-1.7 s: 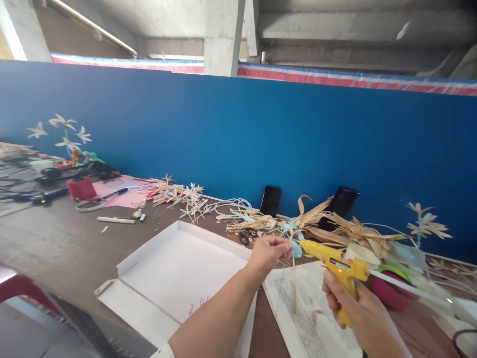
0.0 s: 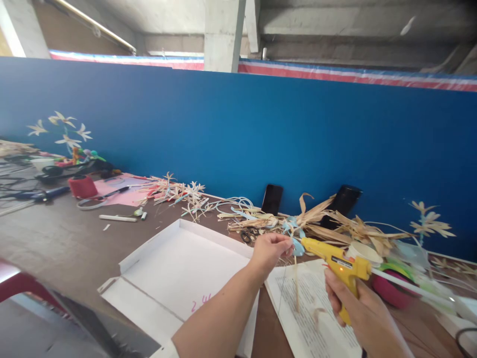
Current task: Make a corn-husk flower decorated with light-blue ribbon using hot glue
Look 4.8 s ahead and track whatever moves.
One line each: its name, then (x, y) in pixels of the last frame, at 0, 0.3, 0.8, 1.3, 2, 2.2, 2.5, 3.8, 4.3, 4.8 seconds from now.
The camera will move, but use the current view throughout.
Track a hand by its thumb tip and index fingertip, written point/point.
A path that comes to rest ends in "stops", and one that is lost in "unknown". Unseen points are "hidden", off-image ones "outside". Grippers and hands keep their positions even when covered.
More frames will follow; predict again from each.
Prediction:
yellow hot glue gun: (343, 266) (342, 267) (341, 267) (343, 267) (342, 267) (342, 267) (340, 267) (361, 291) (343, 288) (336, 288)
right hand: (326, 272)/(332, 295) (326, 273)/(333, 297) (324, 273)/(333, 299) (325, 273)/(334, 299) (325, 273)/(333, 297) (325, 274)/(333, 299) (323, 273)/(333, 300) (350, 288)/(352, 291) (336, 282)/(336, 284) (346, 288)/(362, 308)

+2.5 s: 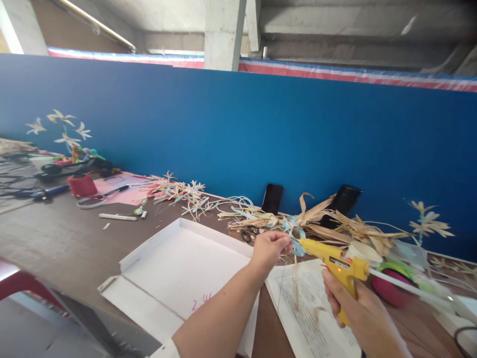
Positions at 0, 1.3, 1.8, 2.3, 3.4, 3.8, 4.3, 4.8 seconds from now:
yellow hot glue gun: (341, 266) (361, 290) (343, 287) (336, 287) stops
right hand: (324, 272)/(333, 299) (350, 287)/(351, 290) (336, 282)/(336, 283) (346, 287)/(362, 307) (297, 236)/(293, 236) (298, 237)/(293, 236) (299, 236)/(294, 235) (301, 234)/(295, 233)

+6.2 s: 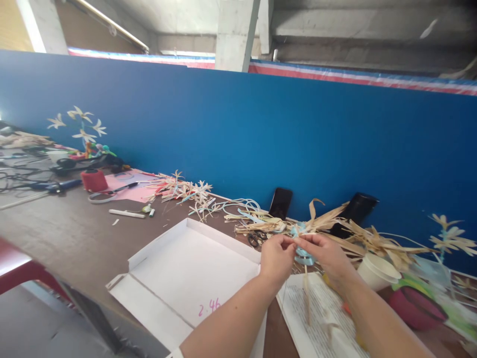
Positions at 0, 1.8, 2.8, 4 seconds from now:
left hand: (295, 244)/(297, 246) (289, 245)/(293, 247) (291, 241)/(296, 237) (290, 240)/(296, 236)

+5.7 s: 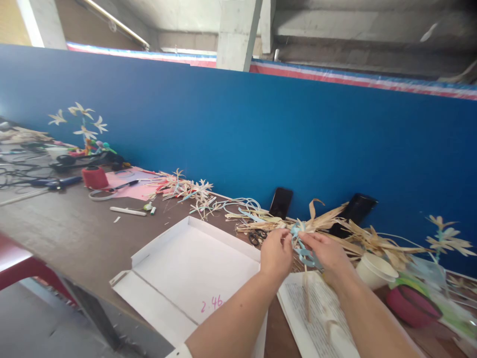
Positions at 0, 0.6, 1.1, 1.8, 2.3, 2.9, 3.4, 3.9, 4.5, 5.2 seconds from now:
left hand: (290, 235)/(292, 233) (302, 243)/(300, 246) (300, 243)/(297, 247) (292, 240)/(294, 242) (291, 241)/(294, 246) (292, 243)/(293, 246) (293, 242)/(293, 247) (294, 247)/(294, 250) (297, 240)/(295, 239) (306, 249)/(305, 253)

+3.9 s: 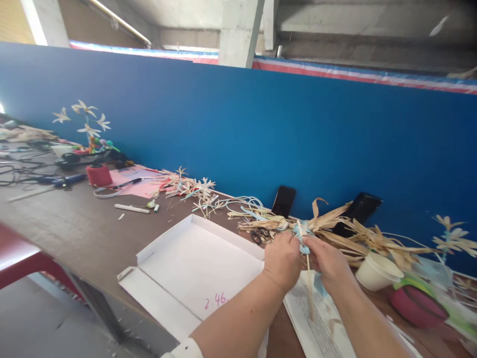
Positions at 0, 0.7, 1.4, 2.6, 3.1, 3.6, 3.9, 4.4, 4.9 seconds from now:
corn-husk flower with light-blue ribbon: (304, 245) (305, 244) (307, 245) (305, 243) (305, 241) (310, 242) (310, 243) (312, 241) (314, 242)
left hand: (297, 245)/(297, 248) (300, 239)/(298, 238) (310, 248)/(308, 252) (297, 248)/(298, 251) (296, 242)/(299, 250) (314, 240)/(314, 239) (310, 237)/(313, 244) (312, 243)/(311, 245) (315, 244)/(316, 245)

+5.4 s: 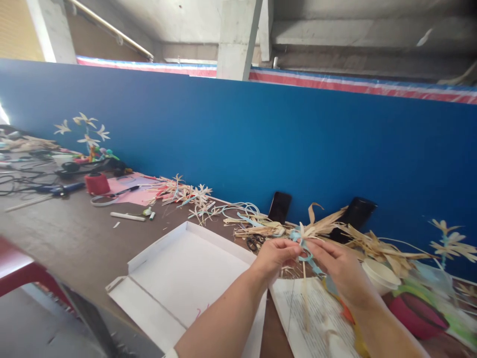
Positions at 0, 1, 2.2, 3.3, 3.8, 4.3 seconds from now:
left hand: (303, 248)/(302, 250) (298, 246)/(296, 250) (301, 245)/(306, 251) (299, 245)/(296, 250) (294, 245)/(293, 250) (288, 246)/(294, 252)
right hand: (307, 242)/(299, 237) (302, 248)/(297, 244) (304, 240)/(302, 241) (302, 246)/(299, 244) (299, 245)/(296, 243) (295, 242)/(294, 244)

